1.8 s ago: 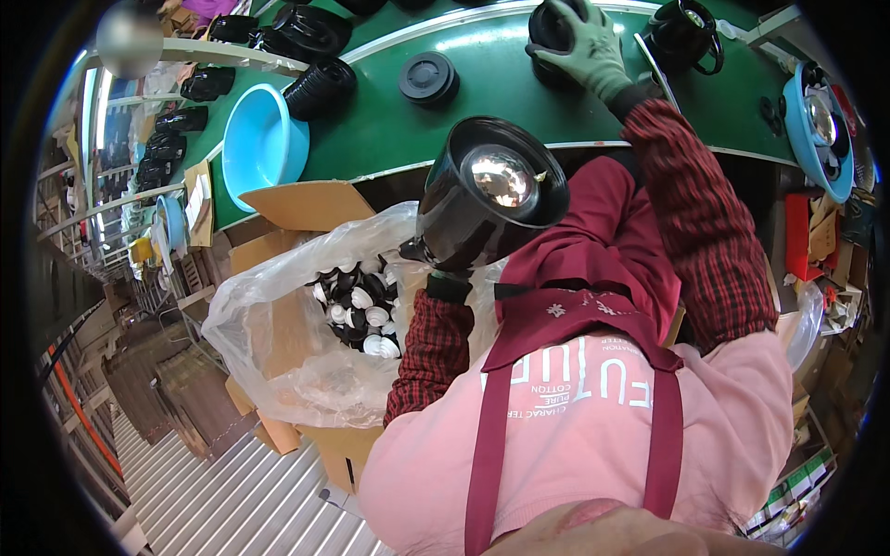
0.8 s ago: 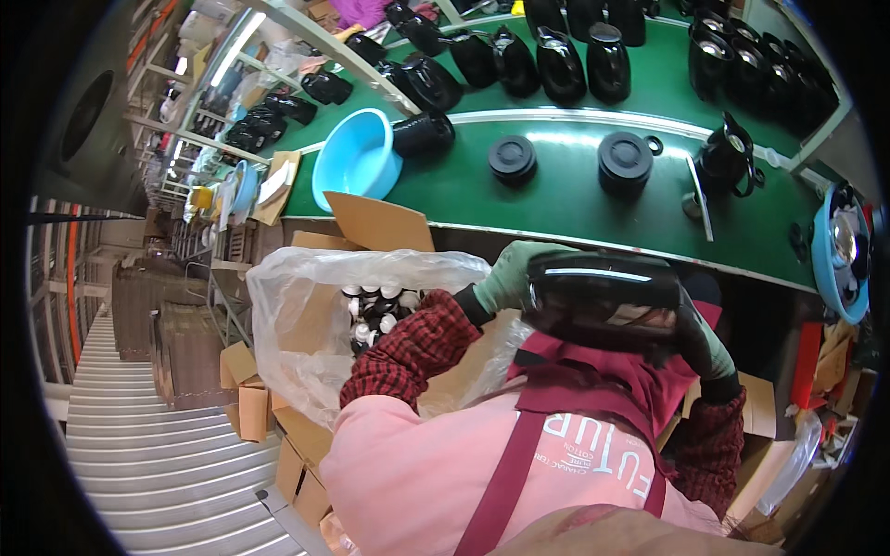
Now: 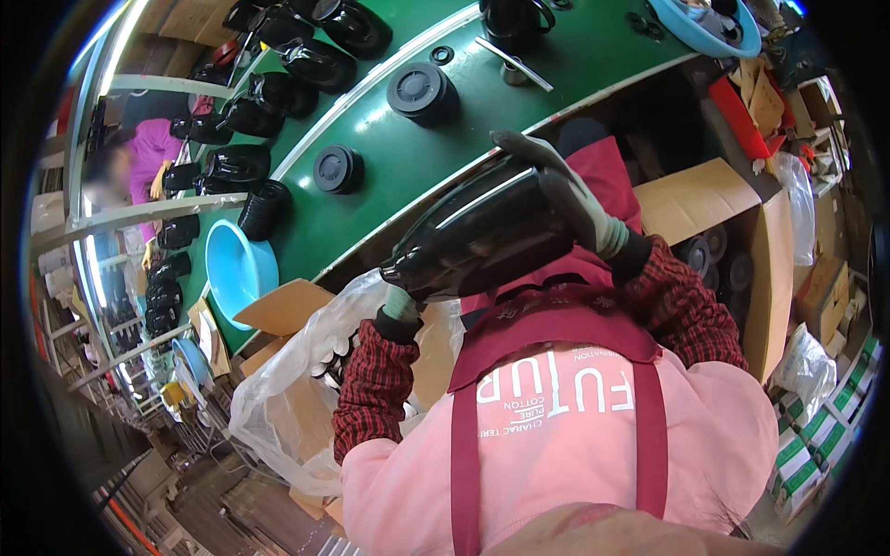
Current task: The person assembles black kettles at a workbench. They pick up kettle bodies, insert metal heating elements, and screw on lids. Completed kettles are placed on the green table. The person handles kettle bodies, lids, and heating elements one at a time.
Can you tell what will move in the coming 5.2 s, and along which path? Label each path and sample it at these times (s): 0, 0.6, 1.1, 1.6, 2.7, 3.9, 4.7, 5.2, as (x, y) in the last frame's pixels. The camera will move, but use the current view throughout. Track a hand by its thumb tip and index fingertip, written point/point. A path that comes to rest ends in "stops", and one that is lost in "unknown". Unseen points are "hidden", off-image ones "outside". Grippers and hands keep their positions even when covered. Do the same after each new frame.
black kettle body: (480, 232) (499, 254) (479, 214) (562, 198) (566, 217) (579, 188) stops
metal T-handle wrench: (513, 67) (513, 67) (513, 67) (513, 67) (513, 67) (579, 184) (565, 188) (538, 184)
round black base cap: (560, 195) (542, 222) (564, 190) hidden hidden (577, 202) stops
left hand: (433, 249)/(432, 222) (455, 253)/(464, 211) (444, 230)/(434, 188) (566, 263)/(541, 212) (580, 269)/(506, 175) (572, 166)/(571, 152) (590, 137)/(598, 121) (553, 203)/(536, 203)
right hand: (529, 180)/(506, 137) (530, 211)/(503, 182) (545, 177)/(527, 137) (594, 180)/(559, 162) (598, 213)/(578, 183) (599, 183)/(585, 158) (506, 225)/(486, 220) (516, 151)/(518, 148)

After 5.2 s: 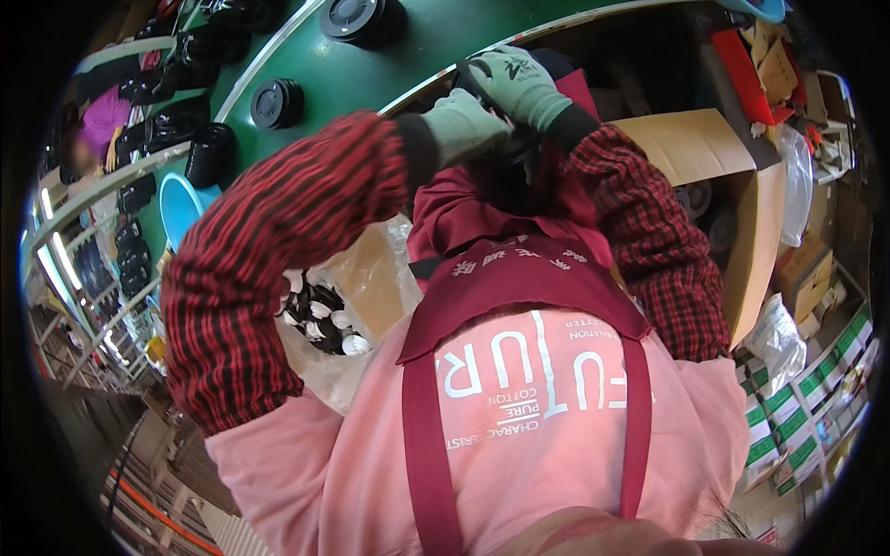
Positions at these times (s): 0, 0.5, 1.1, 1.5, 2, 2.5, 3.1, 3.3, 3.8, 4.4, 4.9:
black kettle body: (509, 172) (509, 172) (409, 129) (347, 125) (325, 99) (327, 88) (331, 86) (337, 83) (333, 86) (343, 86) (342, 88)
metal T-handle wrench: (494, 111) (528, 109) outside outside stops
black and white kettle lid: hidden hidden hidden hidden hidden hidden (275, 80) (299, 67) (301, 70) (309, 73) (309, 78)
left hand: (506, 136)/(487, 134) (513, 99)/(534, 48) (408, 161)/(394, 116) (351, 173)/(338, 169) (346, 286)/(338, 297) (335, 269)/(314, 285) (322, 75)/(280, 50) (335, 77)/(300, 45) (334, 87)/(307, 50) (333, 90)/(326, 35) (336, 106)/(321, 41)
right hand: (465, 75)/(470, 72) (557, 104)/(567, 88) (489, 24)/(485, 1) (384, 87)/(378, 63) (374, 84)/(374, 62) (377, 90)/(376, 63) (371, 94)/(376, 69) (369, 96)/(377, 74) (366, 101)/(370, 75) (368, 98)/(371, 68) (376, 90)/(373, 62)

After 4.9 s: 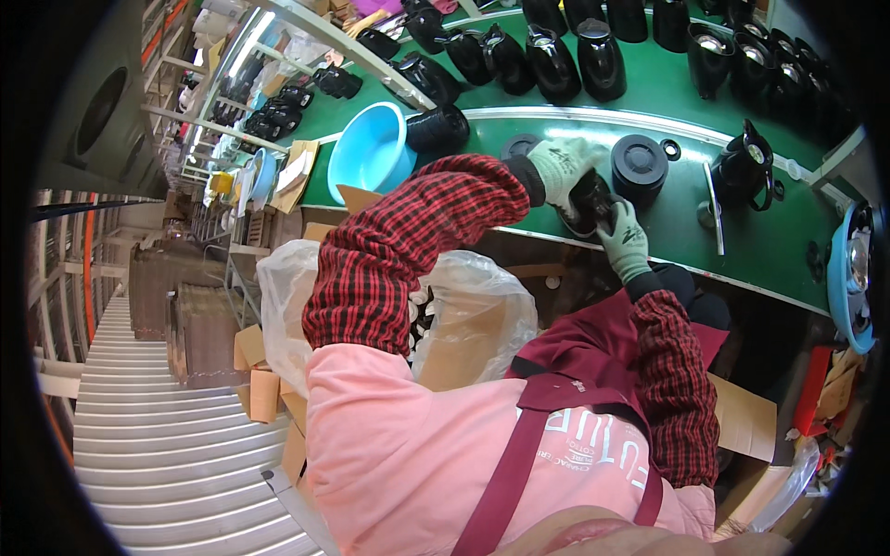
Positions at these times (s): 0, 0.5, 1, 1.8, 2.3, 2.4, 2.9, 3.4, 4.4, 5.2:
black kettle body: (587, 206) (573, 224) (652, 70) (637, 70) stops
black kettle body: (709, 60) (709, 60) (709, 60) (712, 55) (774, 106) (780, 141) (789, 166) (783, 185) (729, 199) (565, 269)
black and white kettle lid: (590, 186) (575, 209) (656, 43) (637, 35) stops
short stack of black caps: (521, 149) (521, 149) (521, 149) (556, 169) (573, 176) stops
tall stack of black caps: (437, 131) (437, 131) (437, 131) (437, 131) (439, 139) (439, 139) (439, 137) (483, 127) (530, 149) (535, 142)
left hand: (569, 212)/(599, 158) (542, 229)/(593, 193) (576, 235)/(565, 198) (557, 172)/(530, 157) (440, 130)/(403, 162) (443, 130)/(399, 156) (451, 134)/(399, 144) (499, 148)/(479, 112) (507, 122)/(507, 121) (534, 273)/(546, 252)
right hand: (595, 224)/(608, 202) (600, 246)/(599, 217) (644, 83)/(665, 88) (730, 71)/(721, 42) (821, 169)/(826, 136) (824, 205)/(831, 169) (842, 252)/(848, 208) (838, 264)/(844, 225) (774, 268)/(782, 229) (595, 269)/(609, 254)

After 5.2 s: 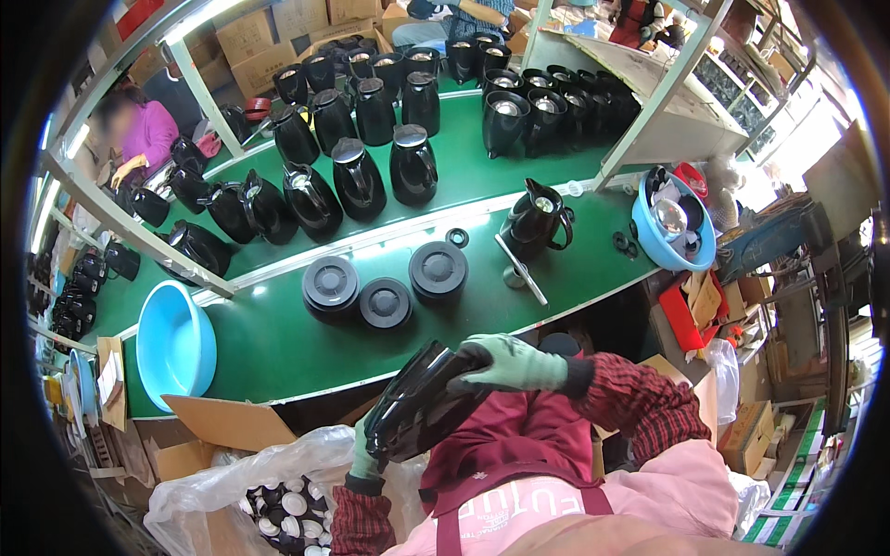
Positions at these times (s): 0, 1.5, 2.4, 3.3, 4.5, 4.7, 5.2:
black kettle body: (421, 400) (460, 412) (520, 425) (518, 421) (576, 417) (580, 419) (567, 404)
round black base cap: (438, 267) (544, 382) (578, 400) (589, 398) hidden hidden hidden
left hand: (392, 414)/(390, 388) (421, 430)/(407, 394) (479, 431)/(470, 386) (461, 420)/(455, 383) (565, 454)/(572, 440) (572, 456)/(580, 443) (543, 426)/(565, 404)
right hand: (454, 390)/(455, 367) (541, 416)/(526, 344) (556, 367)/(520, 375) (578, 415)/(562, 360) (590, 378)/(551, 366) (588, 379)/(548, 369) (553, 403)/(549, 375)

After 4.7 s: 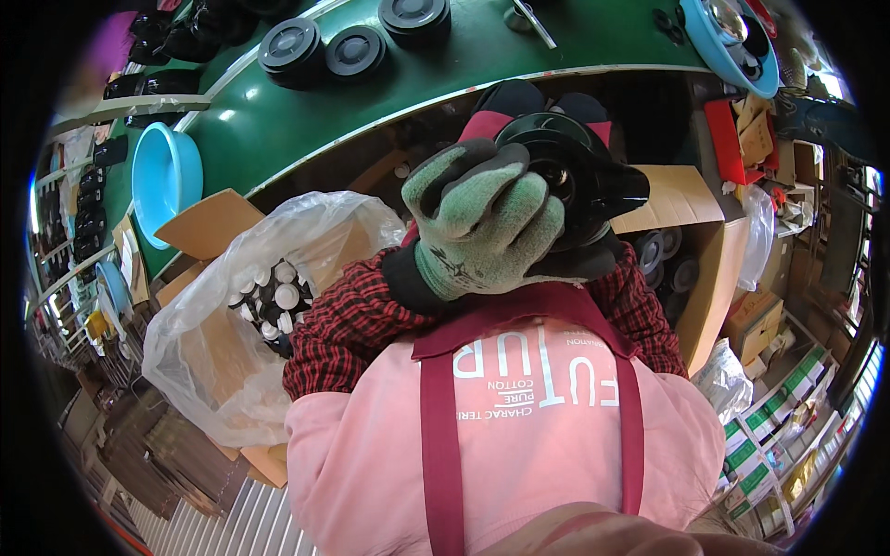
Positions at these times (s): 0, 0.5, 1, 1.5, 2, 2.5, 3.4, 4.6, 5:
black kettle body: (573, 178) (555, 151) (543, 178) (557, 162) (547, 173) (547, 173) (547, 173) (491, 97) (450, 91)
metal T-handle wrench: (526, 18) (526, 18) (526, 18) (526, 18) (562, 109) (565, 130) (502, 130) (521, 22) (530, 27)
left hand: (552, 227)/(561, 205) (506, 165)/(531, 129) (421, 75)/(441, 74) (536, 197)/(537, 123) (538, 99)/(548, 50) (542, 123)/(547, 111) (502, 152)/(494, 140) (458, 105)/(431, 68) (451, 124)/(442, 89)
right hand: (599, 143)/(547, 118) (553, 165)/(551, 130) (575, 175)/(561, 140) (554, 100)/(547, 70) (586, 123)/(576, 107) (598, 124)/(587, 82) (478, 96)/(487, 94) (539, 53)/(545, 27) (506, 112)/(508, 84)

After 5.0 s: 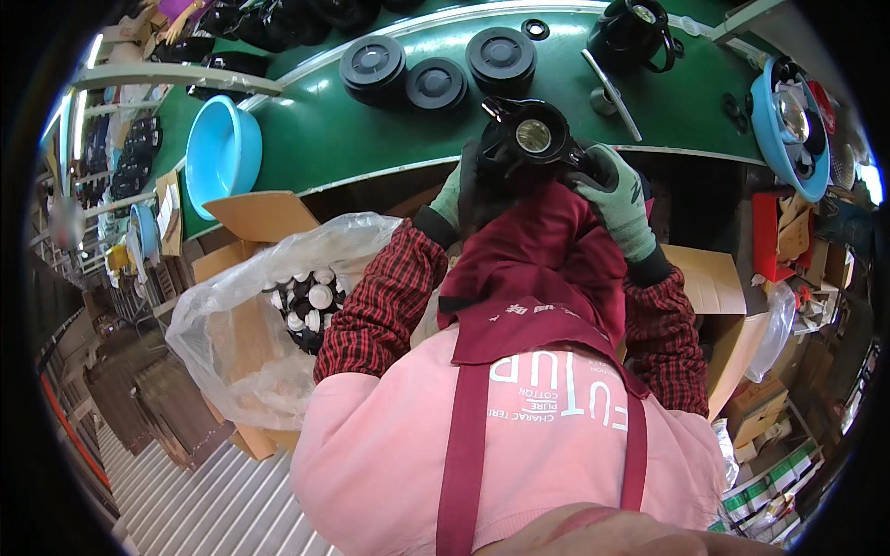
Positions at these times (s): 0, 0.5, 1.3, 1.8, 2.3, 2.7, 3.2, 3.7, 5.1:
black kettle body: (523, 150) (547, 121) (549, 122) (546, 123) (543, 139) (545, 129) (545, 134) (539, 125) outside
black and white kettle lid: hidden hidden (332, 295) (462, 133) (518, 113) (557, 101) (557, 110) (555, 109) outside
left hand: (517, 183)/(515, 144) (328, 289)/(319, 289) (344, 289)/(335, 291) (475, 162)/(447, 94) (540, 137)/(574, 101) (535, 135)/(568, 81) (544, 142)/(568, 81) (542, 131)/(585, 86) (439, 86)/(472, 48)
right hand: (571, 185)/(579, 156) (573, 154)/(586, 134) (643, 64)/(630, 64) (549, 164)/(588, 119) (552, 151)/(572, 119) (557, 150)/(579, 118) (554, 153)/(578, 117) (547, 151)/(571, 118) outside

